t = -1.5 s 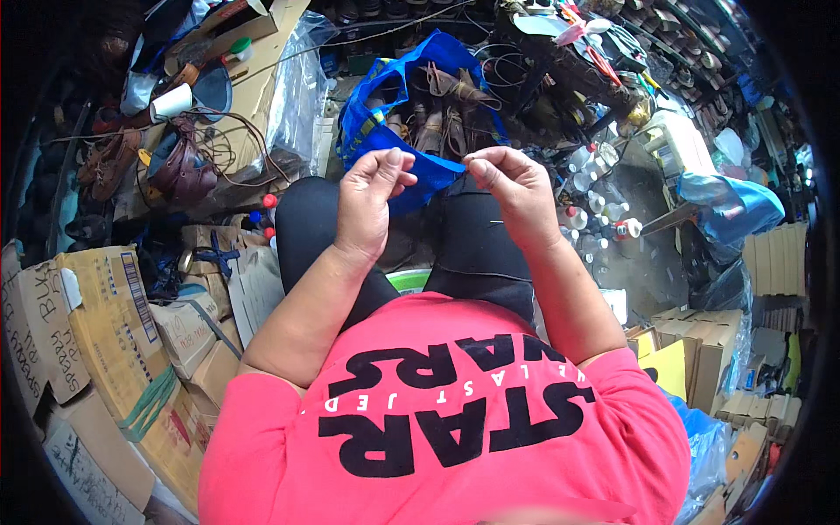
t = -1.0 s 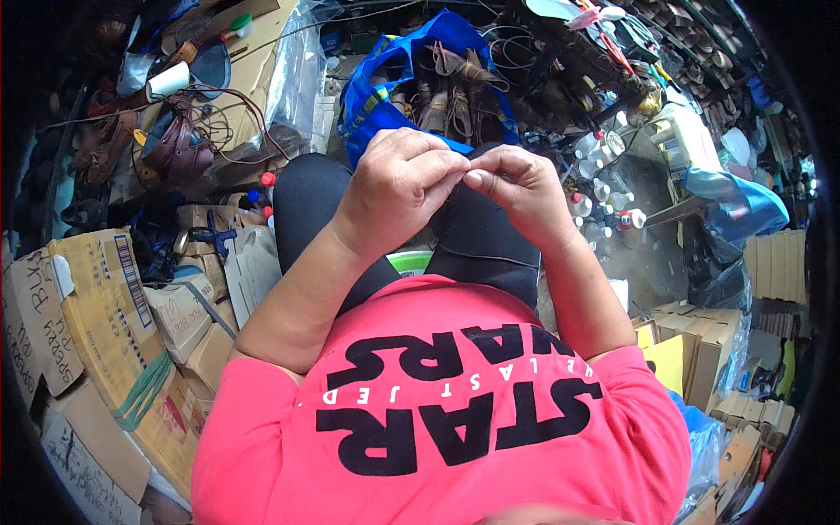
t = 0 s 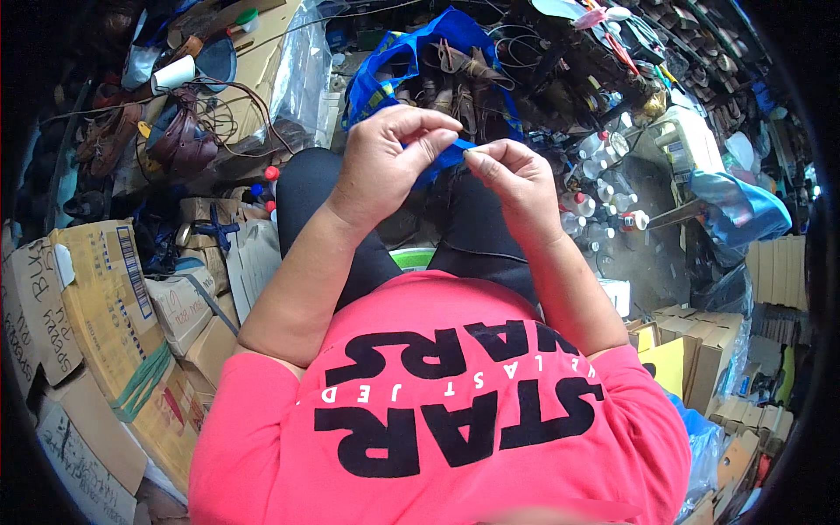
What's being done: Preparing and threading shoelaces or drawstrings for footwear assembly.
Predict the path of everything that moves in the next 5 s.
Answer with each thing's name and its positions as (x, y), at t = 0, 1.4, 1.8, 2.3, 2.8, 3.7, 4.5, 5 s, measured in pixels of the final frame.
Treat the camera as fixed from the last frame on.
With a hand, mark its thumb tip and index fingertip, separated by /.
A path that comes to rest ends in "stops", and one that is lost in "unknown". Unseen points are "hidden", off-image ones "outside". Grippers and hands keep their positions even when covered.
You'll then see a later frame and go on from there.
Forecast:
left hand: (444, 136)/(449, 126) (464, 143)/(469, 153) (463, 167)/(470, 152) (464, 171)/(469, 162) (461, 173)/(466, 163) (458, 174)/(460, 165) stops

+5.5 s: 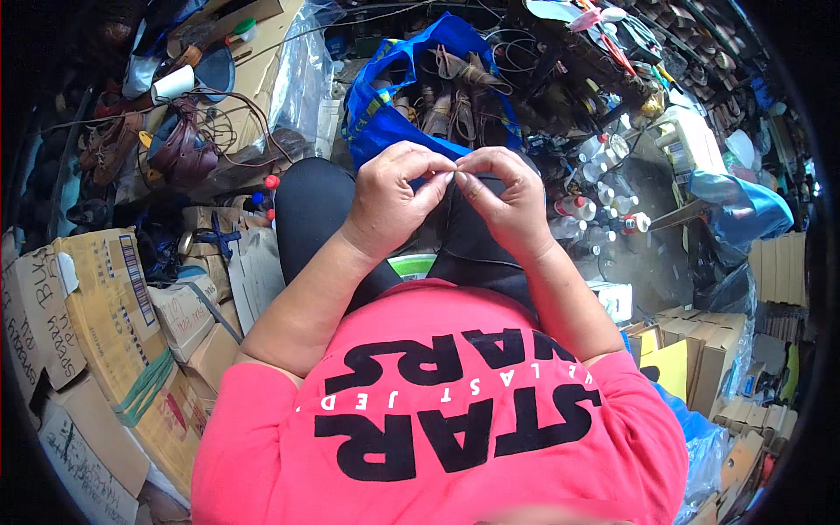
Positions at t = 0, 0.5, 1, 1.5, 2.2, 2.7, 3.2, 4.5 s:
left hand: (444, 177)/(450, 166) (437, 167)/(432, 168) (445, 161)/(446, 153) (440, 152)/(435, 156) (448, 158)/(452, 163) (460, 187)/(466, 163) (454, 178)/(458, 167) (452, 180)/(452, 170)
right hand: (463, 178)/(467, 173) (460, 172)/(466, 172) (462, 166)/(460, 164) (470, 163)/(464, 145) (461, 172)/(460, 172) (463, 168)/(464, 166) (462, 172)/(467, 171) (459, 175)/(467, 176)

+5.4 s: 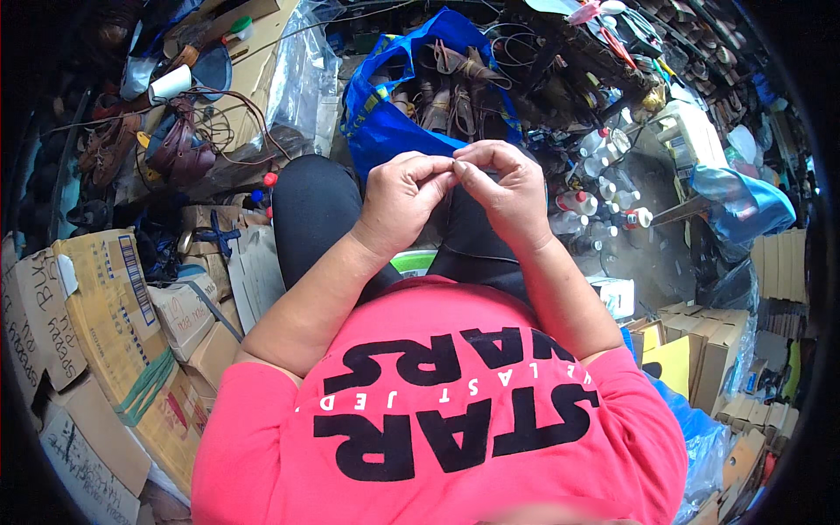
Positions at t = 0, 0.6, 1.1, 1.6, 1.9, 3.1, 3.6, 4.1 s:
left hand: (452, 177)/(455, 165) (442, 167)/(445, 153) (434, 158)/(434, 153) (441, 158)/(444, 158) (438, 161)/(445, 151) (452, 176)/(456, 163) stops

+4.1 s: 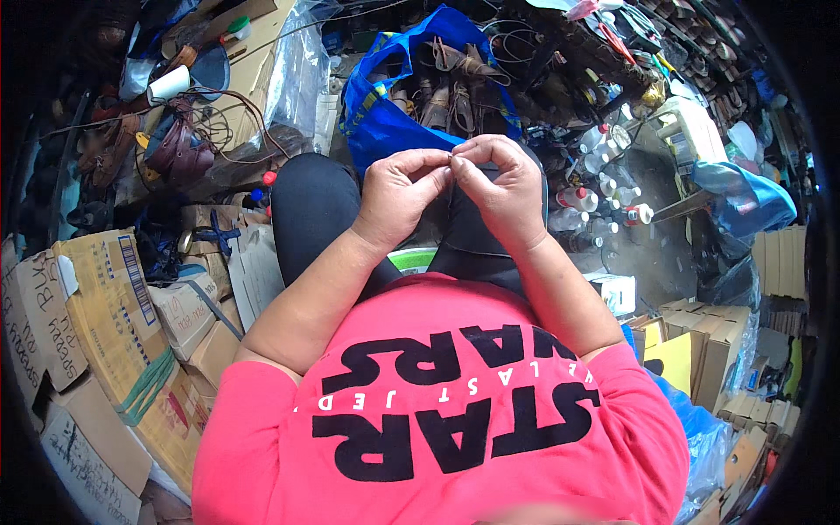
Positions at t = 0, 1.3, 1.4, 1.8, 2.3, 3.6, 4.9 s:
thin dark lace thread: (451, 160) (466, 168) (467, 171) (464, 159) (422, 174) (448, 157) (443, 169)
red-handled scissors: (614, 43) (614, 43) (614, 43) (614, 43) (617, 43) (554, 160) (480, 171)
left hand: (450, 170)/(454, 159) (461, 184)/(459, 182) (461, 185)/(459, 186) (461, 176)/(462, 177) (414, 177)/(414, 177) (441, 171)/(447, 169) (439, 187)/(445, 180)
right hand: (459, 163)/(465, 164) (483, 141)/(476, 146) (482, 139)/(474, 145) (487, 115)/(481, 125) (626, 41)/(631, 45) (563, 201)/(549, 181) (489, 244)/(518, 176)

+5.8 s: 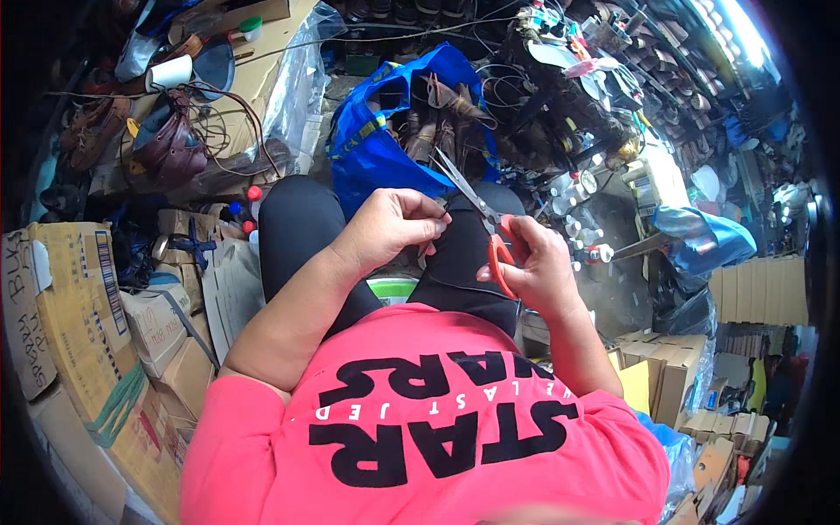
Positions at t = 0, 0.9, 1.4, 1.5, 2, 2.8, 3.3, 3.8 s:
thin dark lace thread: (446, 211) (447, 217) (447, 213) (446, 212) (445, 196) (449, 197) (453, 191) (448, 201)
red-handled scissors: (488, 218) (636, 151) (606, 101) (601, 95) (598, 95) (608, 109) stops
left hand: (441, 229)/(445, 222) (440, 227)/(443, 223) (441, 223)/(443, 218) (440, 222)/(443, 218) (441, 206)/(444, 202) (446, 212)/(450, 205) (436, 194)/(444, 172) (436, 202)/(442, 196)
right hand: (480, 275)/(509, 232) (627, 161)/(624, 167) (604, 108)/(614, 126) (597, 101)/(611, 118) (598, 90)/(599, 89) (460, 181)/(451, 173) (459, 195)/(455, 189) (450, 208)/(451, 201)

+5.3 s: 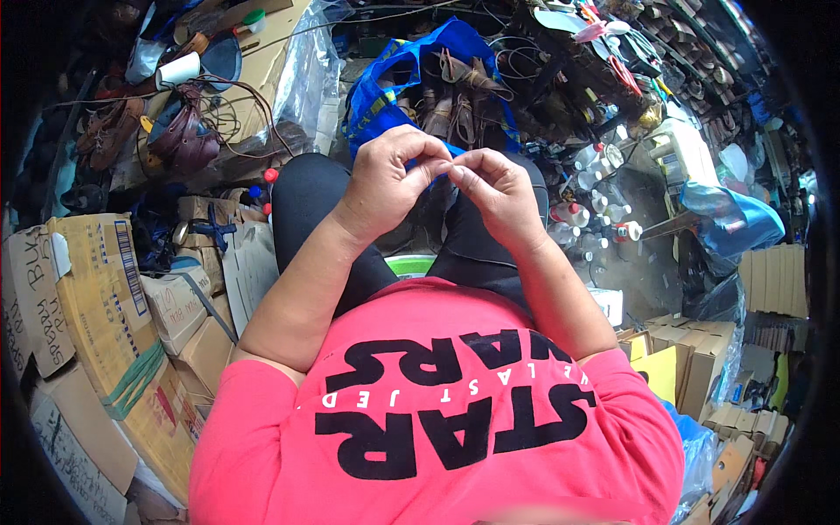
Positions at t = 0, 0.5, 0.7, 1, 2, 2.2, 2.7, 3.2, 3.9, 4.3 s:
left hand: (446, 163)/(443, 160) (429, 136)/(435, 132) (447, 166)/(449, 158) (447, 161)/(441, 160) (421, 133)/(435, 136) (455, 177)/(459, 160) stops

